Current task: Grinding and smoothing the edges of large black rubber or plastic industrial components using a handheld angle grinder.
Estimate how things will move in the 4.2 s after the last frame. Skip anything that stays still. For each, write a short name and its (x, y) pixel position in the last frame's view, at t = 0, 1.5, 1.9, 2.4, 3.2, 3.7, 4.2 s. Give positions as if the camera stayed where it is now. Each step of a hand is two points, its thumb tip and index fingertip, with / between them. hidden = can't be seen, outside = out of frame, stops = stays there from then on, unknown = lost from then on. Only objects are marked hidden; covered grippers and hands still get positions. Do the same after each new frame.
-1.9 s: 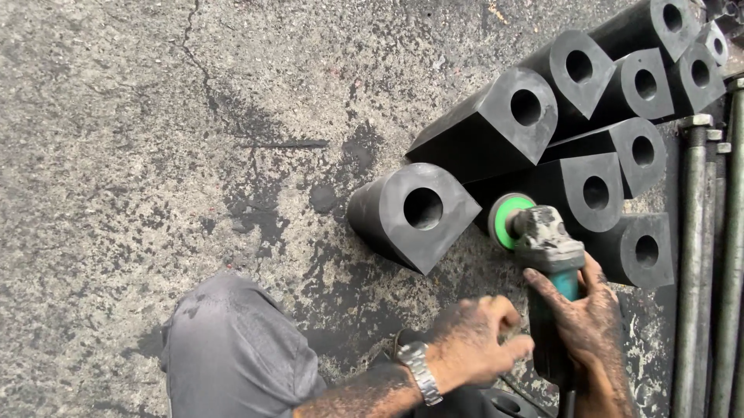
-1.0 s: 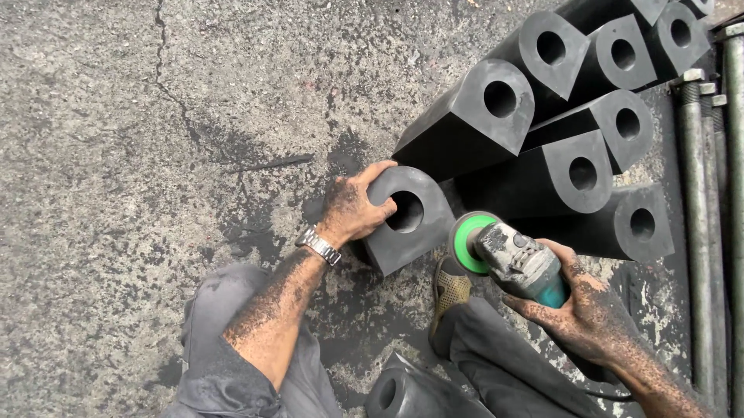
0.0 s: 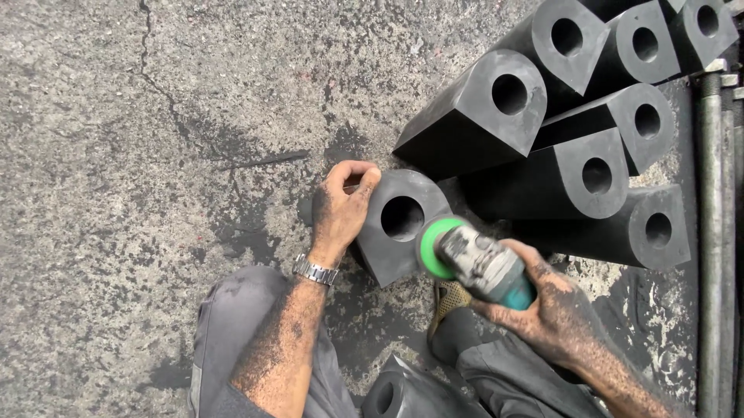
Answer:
teal angle grinder with green disc: (491, 272) (494, 297) (490, 301) (458, 315) (544, 245) (512, 313) (508, 286)
left hand: (378, 170)/(373, 168) (380, 174)/(377, 171) (379, 174)/(376, 171) (375, 171)/(371, 170) (398, 202)/(374, 194) (395, 211)/(398, 173) (404, 219)/(427, 185)
right hand: (475, 308)/(499, 240) (477, 333)/(505, 272) (476, 340)/(500, 275) (448, 352)/(469, 276) (518, 275)/(557, 234) (498, 347)/(522, 277) (490, 325)/(519, 261)

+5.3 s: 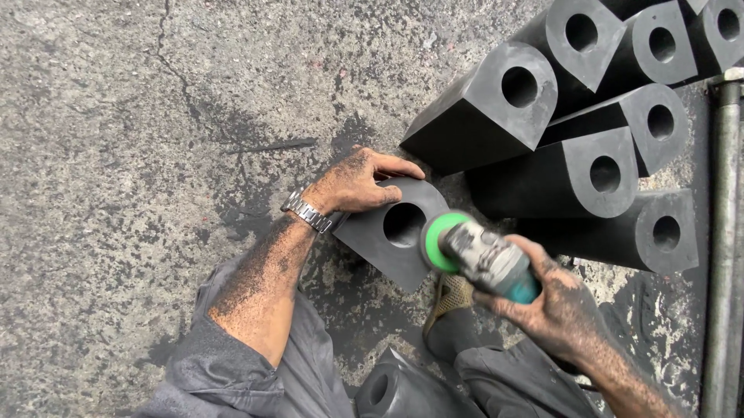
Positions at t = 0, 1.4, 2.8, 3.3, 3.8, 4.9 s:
teal angle grinder with green disc: (493, 264) (484, 297) (503, 298) (486, 293) (464, 323) (469, 318)
black D-shaped rubber block with hole: (394, 231) (392, 233) (392, 231) (381, 240) (385, 239) (387, 242)
left hand: (394, 199)/(419, 175) (391, 200)/(416, 176) (397, 207)/(400, 178) (411, 185)/(399, 175) (411, 168)/(393, 162) (410, 170)/(399, 164)
right hand: (480, 305)/(504, 243) (473, 332)/(491, 259) (491, 334)/(512, 261) (465, 334)/(489, 264) (462, 356)/(476, 281) (461, 355)/(482, 277)

